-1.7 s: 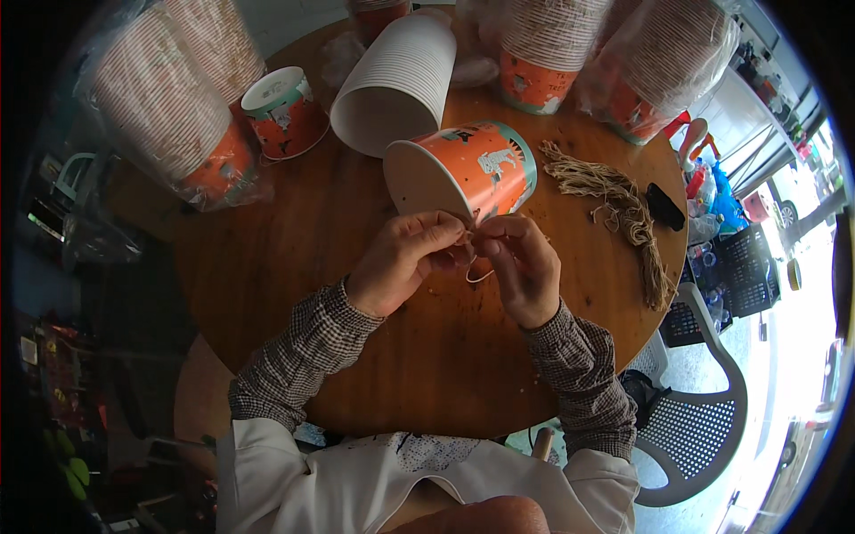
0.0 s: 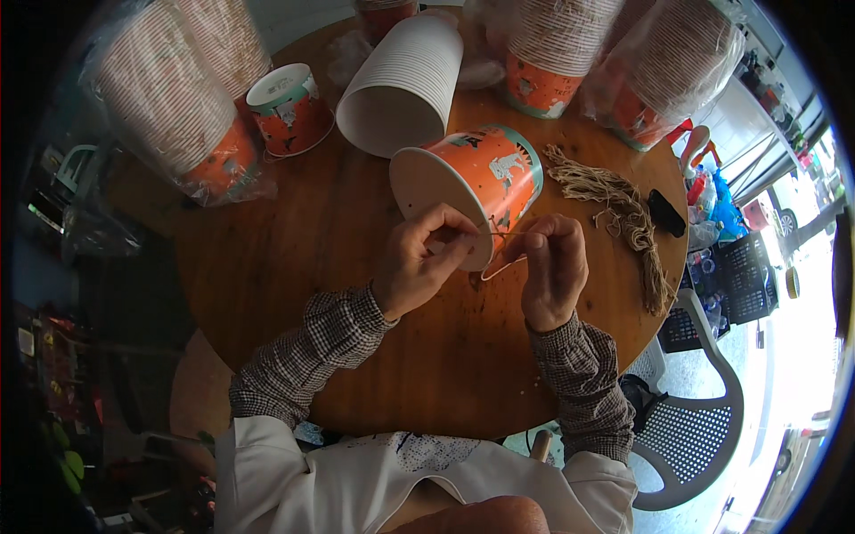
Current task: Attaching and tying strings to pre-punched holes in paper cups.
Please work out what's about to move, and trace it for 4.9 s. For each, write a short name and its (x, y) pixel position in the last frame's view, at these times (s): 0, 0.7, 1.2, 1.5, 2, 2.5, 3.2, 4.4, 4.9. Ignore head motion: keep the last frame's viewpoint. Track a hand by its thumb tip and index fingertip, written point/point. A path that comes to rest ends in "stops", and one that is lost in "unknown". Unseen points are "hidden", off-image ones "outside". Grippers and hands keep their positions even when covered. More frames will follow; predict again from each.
orange printed paper cup: (470, 187) (468, 175) (473, 181) (470, 178) (495, 208) (503, 213) (497, 211) (481, 195) (483, 232)
single twine string: (500, 243) (490, 241) (485, 243) (478, 259) (516, 217) (540, 117) (534, 112) (537, 156) (479, 130)
left hand: (469, 239)/(470, 232) (474, 241)/(491, 225) (473, 253)/(478, 246) (481, 258)/(480, 246) (469, 214)/(474, 206) (483, 133)/(480, 125) (484, 139)/(476, 133) (462, 185)/(459, 185) (475, 179)/(468, 182)
right hand: (528, 232)/(528, 229) (500, 247)/(500, 245) (500, 253)/(501, 248) (492, 266)/(505, 254) (597, 211)/(613, 192) (622, 96)/(610, 85) (600, 82)/(595, 71) (594, 126)/(581, 112) (486, 196)/(467, 161)

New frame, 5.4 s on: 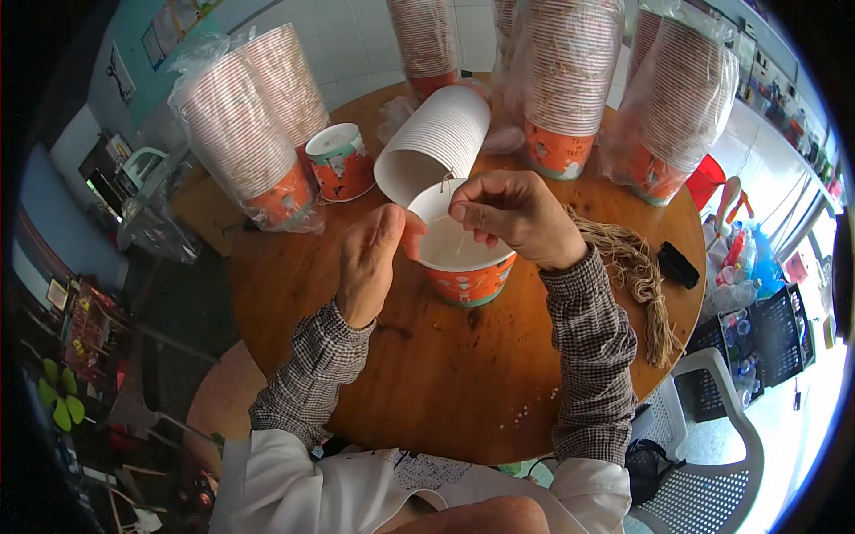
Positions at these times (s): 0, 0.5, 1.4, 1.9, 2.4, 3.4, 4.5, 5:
orange printed paper cup: (464, 256) (464, 256) (464, 256) (464, 256) (471, 251) (319, 359) (330, 378) (335, 378)
single twine string: (454, 220) (447, 198) (442, 221) (467, 246) (490, 258) (382, 383) (383, 407) (391, 355)
left hand: (398, 206)/(419, 234) (432, 210)/(429, 218) (432, 231)/(430, 226) (453, 242)/(451, 236) (468, 263)/(469, 248) (304, 399)/(299, 390) (349, 420)/(355, 407) (353, 428)/(359, 418)
right hand: (458, 211)/(455, 213) (450, 217)/(450, 219) (456, 228)/(455, 226) (481, 251)/(480, 243) (570, 222)/(568, 220) (400, 415)/(404, 414) (383, 426)/(387, 420) (380, 426)/(385, 420)

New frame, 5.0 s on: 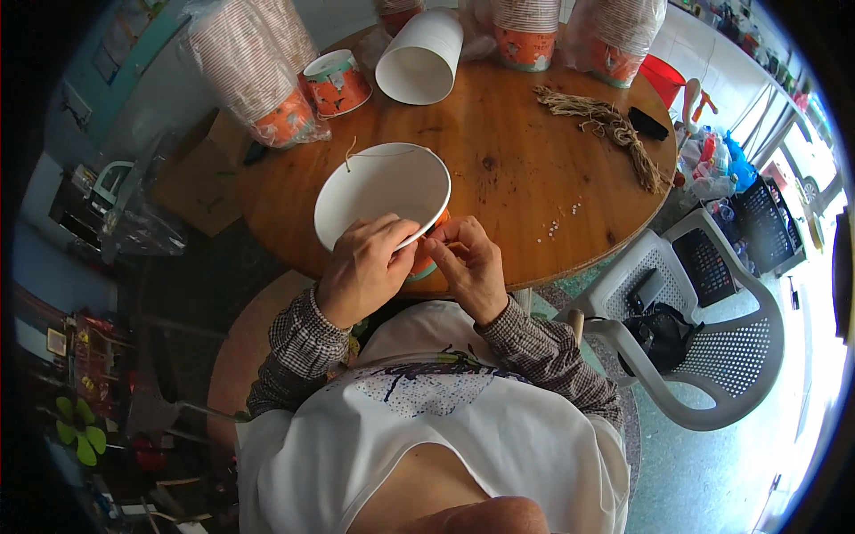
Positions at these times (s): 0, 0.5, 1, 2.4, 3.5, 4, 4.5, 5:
orange printed paper cup: (385, 200) (403, 206) (393, 209) (361, 221) (356, 225) (355, 235) (331, 233) (335, 239)
single twine string: (434, 167) (472, 174) (459, 173) (397, 195) (395, 197) (383, 205) (381, 199) (389, 193)
left hand: (410, 243)/(415, 226) (401, 245)/(395, 237) (395, 244)/(389, 244) (400, 245)/(400, 241) (395, 242)/(395, 242) (383, 240)/(382, 235) (376, 242)/(391, 239) (371, 233)/(386, 227)
right hand: (432, 246)/(436, 241) (481, 223)/(481, 214) (431, 230)/(432, 221) (421, 222)/(412, 205) (424, 234)/(424, 225) (457, 219)/(458, 210) (394, 242)/(388, 233) (393, 245)/(391, 223)

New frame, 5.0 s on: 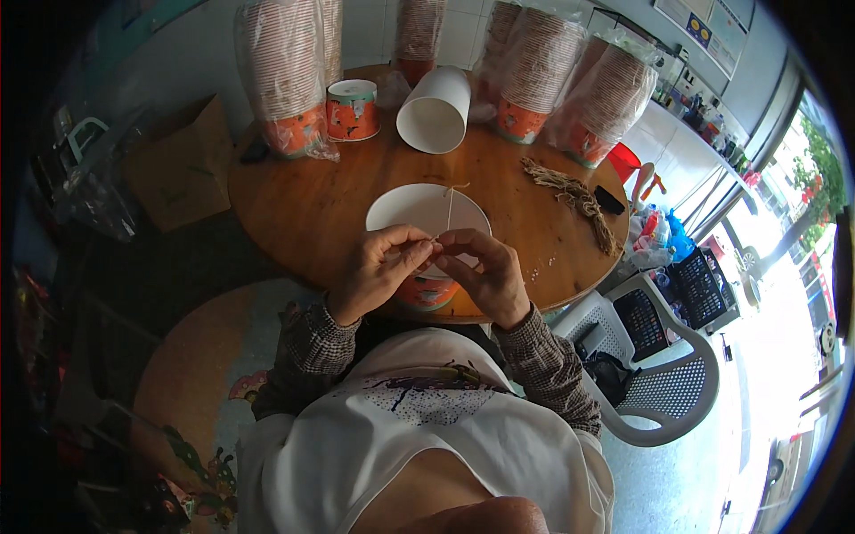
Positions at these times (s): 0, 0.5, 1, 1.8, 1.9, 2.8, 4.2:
single twine string: (449, 218) (452, 220) (455, 221) (449, 224) (449, 224) (445, 232) (456, 238)
left hand: (429, 247)/(436, 245) (432, 244)/(433, 237) (431, 249)/(429, 239) (427, 250)/(434, 255) (428, 249)/(435, 254) (416, 247)/(417, 247) (431, 253)/(432, 245)
right hand: (443, 260)/(443, 242) (445, 262)/(449, 253) (450, 263)/(453, 252) (449, 265)/(451, 253) (448, 265)/(452, 251) (460, 263)/(463, 252) (479, 252)/(481, 248)

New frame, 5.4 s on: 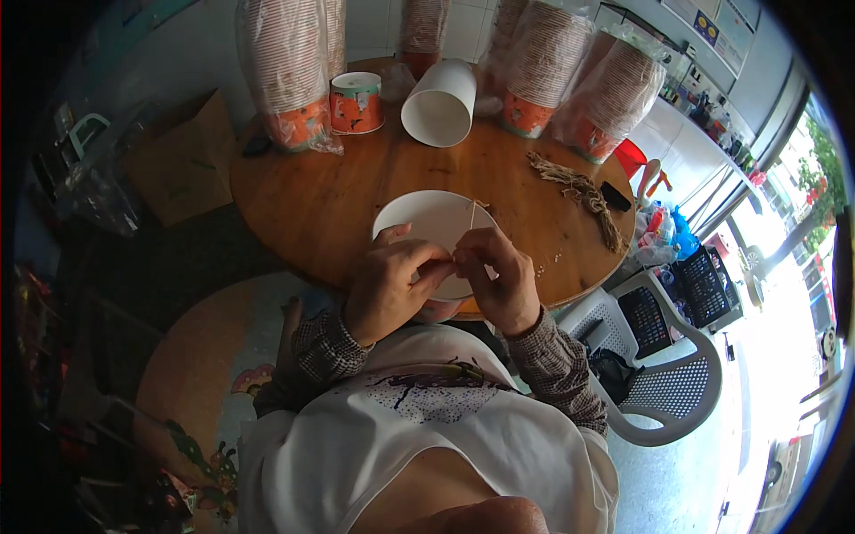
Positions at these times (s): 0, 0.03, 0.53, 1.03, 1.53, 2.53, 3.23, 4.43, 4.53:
orange printed paper cup: (436, 240) (435, 240) (457, 253) (457, 237) (456, 234) (461, 233) (444, 219) (360, 72) (363, 70)
single twine string: (472, 222) (471, 220) (480, 237) (498, 224) (465, 257) (485, 253) (454, 253) hidden hidden
left hand: (448, 268)/(445, 258) (446, 267)/(444, 258) (443, 267)/(436, 264) (449, 264)/(445, 259) (453, 267)/(447, 261) (449, 261)/(441, 254) (413, 230)/(412, 223) (339, 90)/(338, 90) (341, 88)/(340, 89)
right hand: (465, 258)/(466, 245) (465, 261)/(464, 246) (540, 208)/(540, 201) (490, 250)/(485, 233) (470, 268)/(468, 258) (512, 273)/(514, 250) (484, 293)/(477, 271) (488, 275)/(484, 258) (488, 276)/(484, 260)

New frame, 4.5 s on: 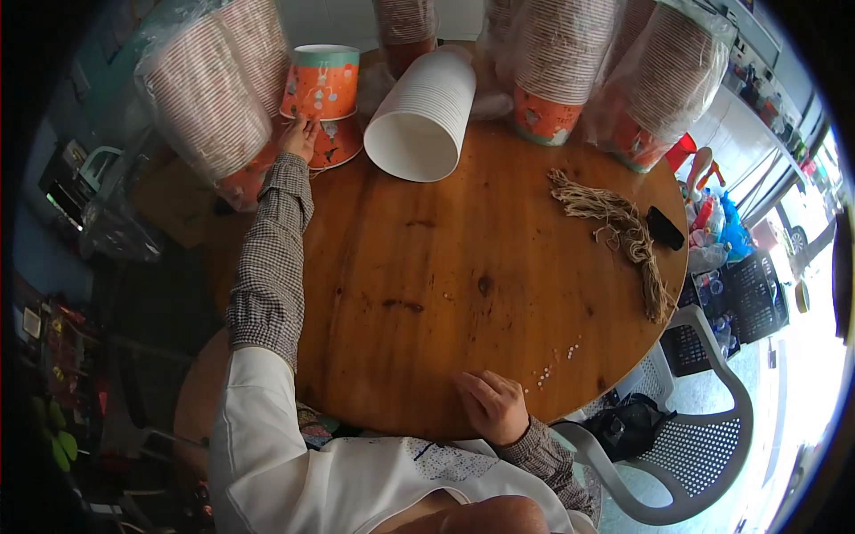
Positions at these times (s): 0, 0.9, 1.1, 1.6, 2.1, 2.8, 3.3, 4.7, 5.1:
orange printed paper cup: (322, 84) (312, 146) stops
bundle of twine strings: (620, 218) (620, 218) (620, 218) (620, 218) (609, 207) (567, 219) (511, 218) (594, 251) (586, 247)
left hand: (298, 115)/(300, 114) (339, 217)/(347, 213) (364, 213)/(372, 209) (385, 232)/(394, 233) (390, 246)/(400, 247) (449, 272)/(455, 261) (429, 289)/(439, 280) (504, 296)/(510, 277) (523, 283)/(524, 275)
right hand: (467, 390)/(461, 374) (526, 363)/(525, 351) (587, 331)/(584, 324) (589, 230)/(594, 223) (623, 224)/(639, 217) (599, 198)/(598, 189) (593, 148)/(584, 151) (544, 278)/(539, 273) (567, 248)/(570, 236)

